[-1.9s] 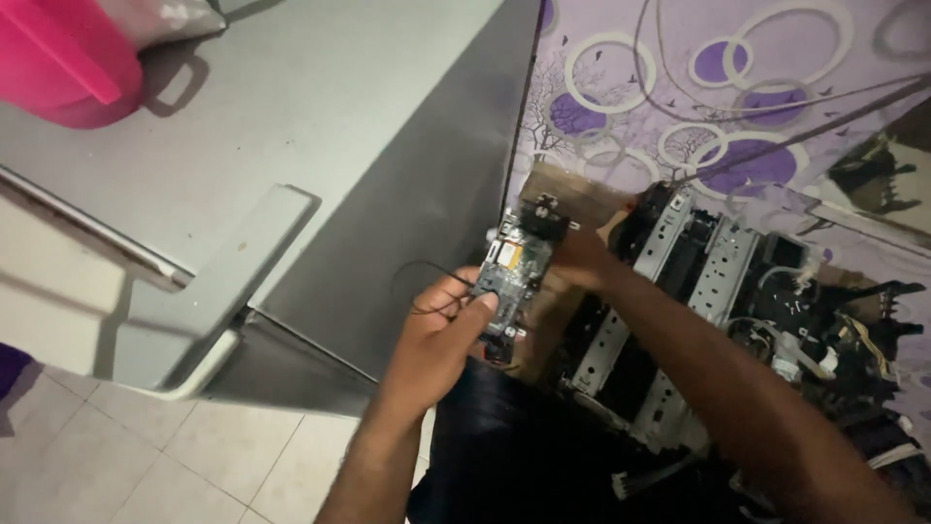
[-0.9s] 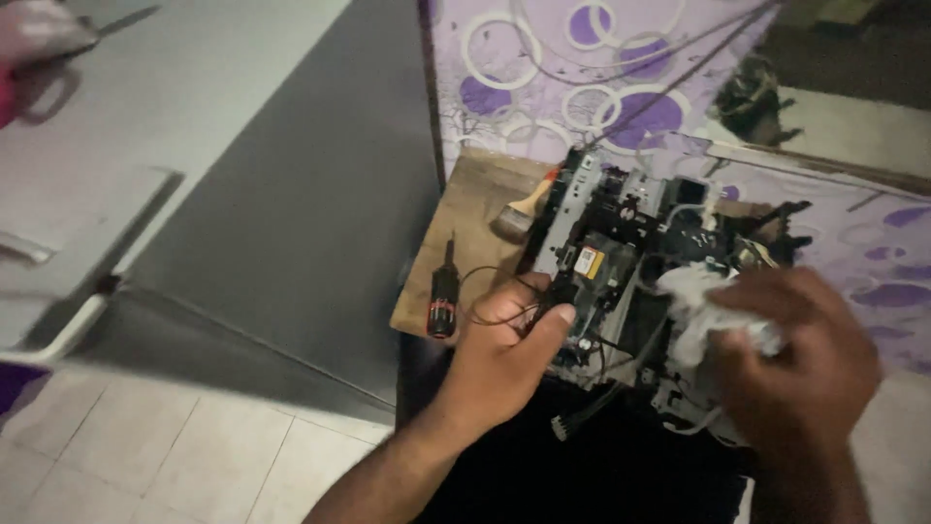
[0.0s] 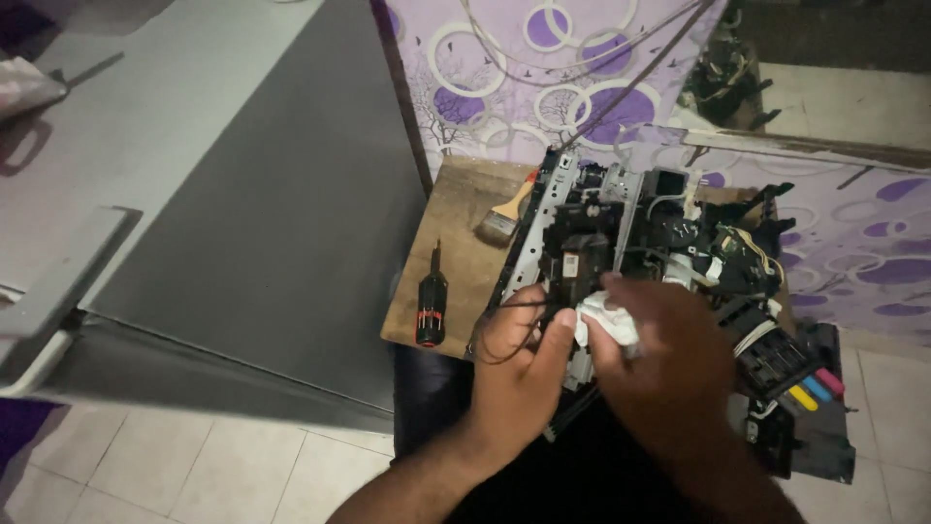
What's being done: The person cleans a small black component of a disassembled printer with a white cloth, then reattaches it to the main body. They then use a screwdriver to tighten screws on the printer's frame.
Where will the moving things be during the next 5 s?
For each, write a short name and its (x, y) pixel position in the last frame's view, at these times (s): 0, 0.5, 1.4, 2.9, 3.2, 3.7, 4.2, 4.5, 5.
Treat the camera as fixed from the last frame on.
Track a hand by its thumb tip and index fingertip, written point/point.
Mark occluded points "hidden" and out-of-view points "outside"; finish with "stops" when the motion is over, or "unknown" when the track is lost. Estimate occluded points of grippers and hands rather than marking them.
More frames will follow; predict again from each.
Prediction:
small black printer component with orange label: (582, 268) (566, 271) (555, 272) (572, 297) (561, 307) (576, 321) stops
crumpled white cloth: (607, 322) (590, 326) (603, 327) (654, 362) (657, 336) (661, 354) (592, 329) (621, 327) (608, 319)
left hand: (569, 308)/(581, 307) (557, 313)/(549, 302) (550, 311)/(545, 305) (562, 341)/(567, 335) (568, 355)/(562, 347) (574, 361)/(563, 358) (581, 361)/(582, 356) (582, 361)/(577, 360) (584, 363)/(585, 365)
right hand: (595, 318)/(603, 300) (592, 325)/(591, 315) (619, 333)/(613, 323) (641, 378)/(642, 354) (668, 374)/(669, 318) (646, 356)/(665, 346) (581, 349)/(588, 333) (598, 343)/(608, 326) (602, 337)/(601, 326)

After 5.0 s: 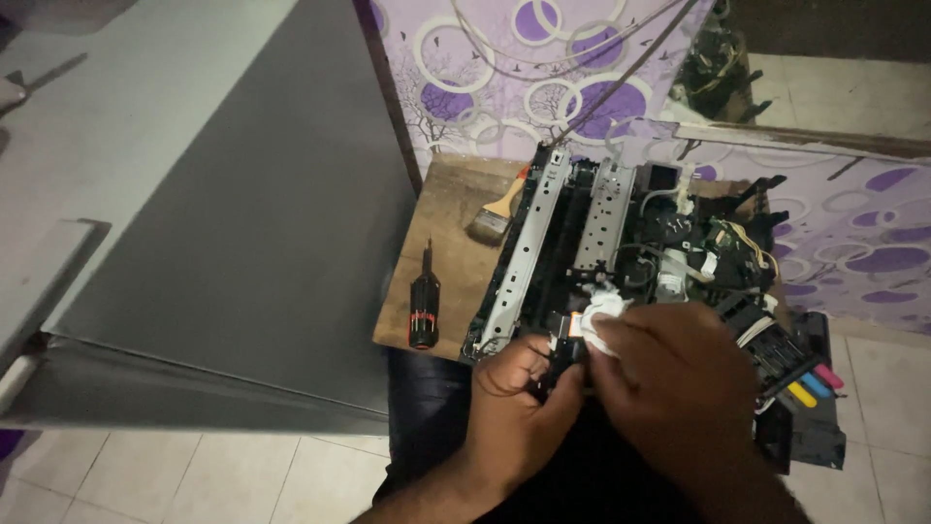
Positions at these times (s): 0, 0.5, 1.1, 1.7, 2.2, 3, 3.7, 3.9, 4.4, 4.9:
crumpled white cloth: (601, 319) (606, 317) (601, 315) (619, 331) (618, 342) (602, 351) (587, 356) (594, 352) (596, 350) (603, 352)
left hand: (578, 364)/(578, 366) (580, 369)/(575, 376) (582, 363)/(579, 372) (571, 355)/(569, 364) (567, 350)/(559, 362) (569, 351)/(560, 351) (565, 357)/(564, 351) (567, 362)/(559, 362) (573, 347)/(565, 356) (573, 347)/(566, 350)
right hand: (595, 337)/(594, 326) (601, 354)/(596, 327) (596, 344)/(594, 324) (627, 325)/(618, 318) (613, 344)/(609, 322) (599, 352)/(600, 321) (584, 356)/(585, 333) (582, 345)/(586, 338) (585, 343)/(588, 336) (587, 341)/(593, 342)

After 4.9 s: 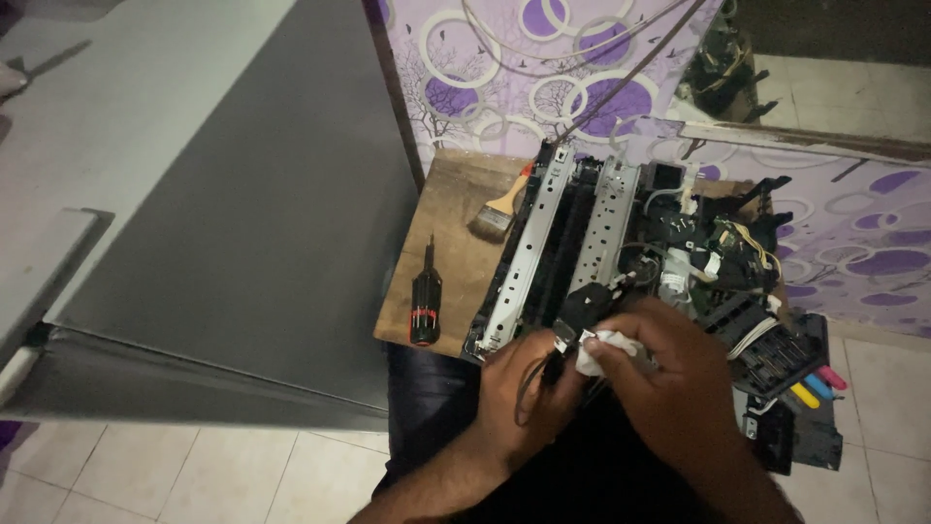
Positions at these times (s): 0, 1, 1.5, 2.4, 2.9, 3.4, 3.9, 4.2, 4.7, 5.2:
small black printer component with orange label: (582, 322) (582, 321) (579, 316) (563, 329) (561, 336) (571, 328) (548, 328) (455, 334) (398, 336) (459, 276)
crumpled white cloth: (610, 352) (610, 353) (624, 346) (605, 339) (607, 360) (614, 353) (599, 360) (585, 244) (448, 220) (455, 223)
left hand: (580, 347)/(573, 349) (574, 351)/(567, 345) (572, 344)/(571, 352) (562, 357)/(564, 365) (574, 355)/(559, 373) (572, 355)/(567, 355) (545, 355)/(536, 348) (452, 364)/(451, 356) (398, 370)/(392, 349) (455, 321)/(453, 300)
right hand: (594, 341)/(599, 342) (598, 344)/(600, 324) (636, 328)/(641, 325) (592, 340)/(610, 306) (598, 364)/(609, 327) (588, 341)/(620, 322) (567, 367)/(586, 325) (539, 249)/(550, 232) (437, 222)/(430, 200) (474, 314)/(459, 307)

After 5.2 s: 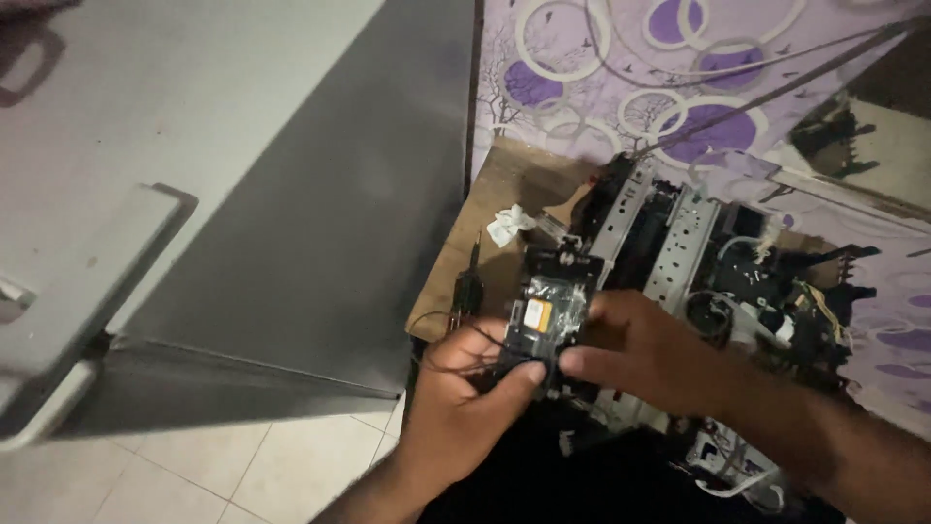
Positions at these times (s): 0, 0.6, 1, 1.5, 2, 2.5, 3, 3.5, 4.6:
small black printer component with orange label: (548, 313) (674, 308) (698, 314) (687, 318) (681, 291) (623, 310) (612, 358) (601, 362) (667, 278)
left hand: (538, 364)/(538, 339) (669, 372)/(659, 348) (710, 392)/(671, 385) (655, 380)/(658, 353) (608, 373)/(620, 362) (640, 373)/(634, 372) (591, 399)/(588, 414) (588, 411)/(586, 413) (588, 371)/(592, 363)
right hand: (565, 364)/(538, 344) (655, 365)/(677, 392) (687, 360)/(680, 358) (716, 349)/(696, 345) (709, 321)/(733, 336) (655, 336)/(651, 342) (640, 366)/(647, 370) (628, 371)/(625, 362) (700, 311)/(675, 301)

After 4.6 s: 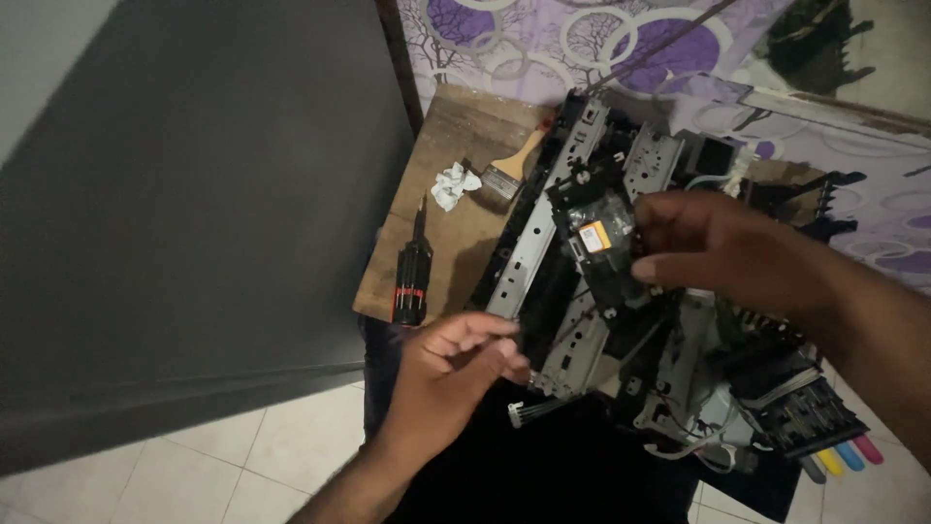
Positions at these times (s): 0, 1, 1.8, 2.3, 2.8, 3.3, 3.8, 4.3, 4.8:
small black printer component with orange label: (604, 234) (576, 294) (568, 272) (560, 291) (572, 311) (590, 321) (578, 362) (565, 347) (577, 356)
left hand: (511, 347)/(519, 335) (587, 351)/(592, 358) (584, 341)/(578, 355) (585, 339)/(562, 365) (559, 420)/(556, 378) (541, 447)/(545, 457) (524, 455)/(534, 445) (535, 462)/(529, 450) (584, 452)/(576, 455)
right hand: (637, 269)/(615, 259) (616, 317)/(612, 311) (612, 314)/(604, 305) (610, 327)/(616, 334) (604, 334)/(631, 349) (628, 353)/(664, 374) (626, 386)/(632, 399) (605, 363)/(630, 382) (626, 377)/(636, 391)

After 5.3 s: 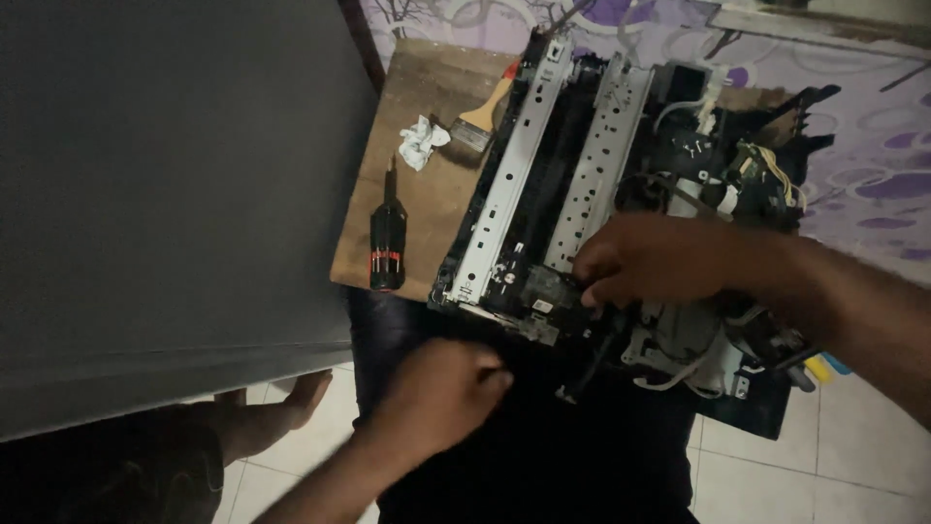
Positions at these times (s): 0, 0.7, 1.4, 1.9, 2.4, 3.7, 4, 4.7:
left hand: (507, 377)/(505, 386) (517, 274)/(497, 289) (517, 269)/(498, 280) (519, 273)/(500, 283) (511, 267)/(495, 268) (493, 260)/(483, 278) (495, 259)/(483, 277) (491, 261)/(490, 259)
right hand: (583, 300)/(605, 313) (568, 287)/(560, 290) (577, 287)/(567, 267) (605, 313)/(589, 266) (596, 322)/(600, 283) (585, 339)/(587, 299) (585, 337)/(588, 297) (584, 334)/(585, 304)

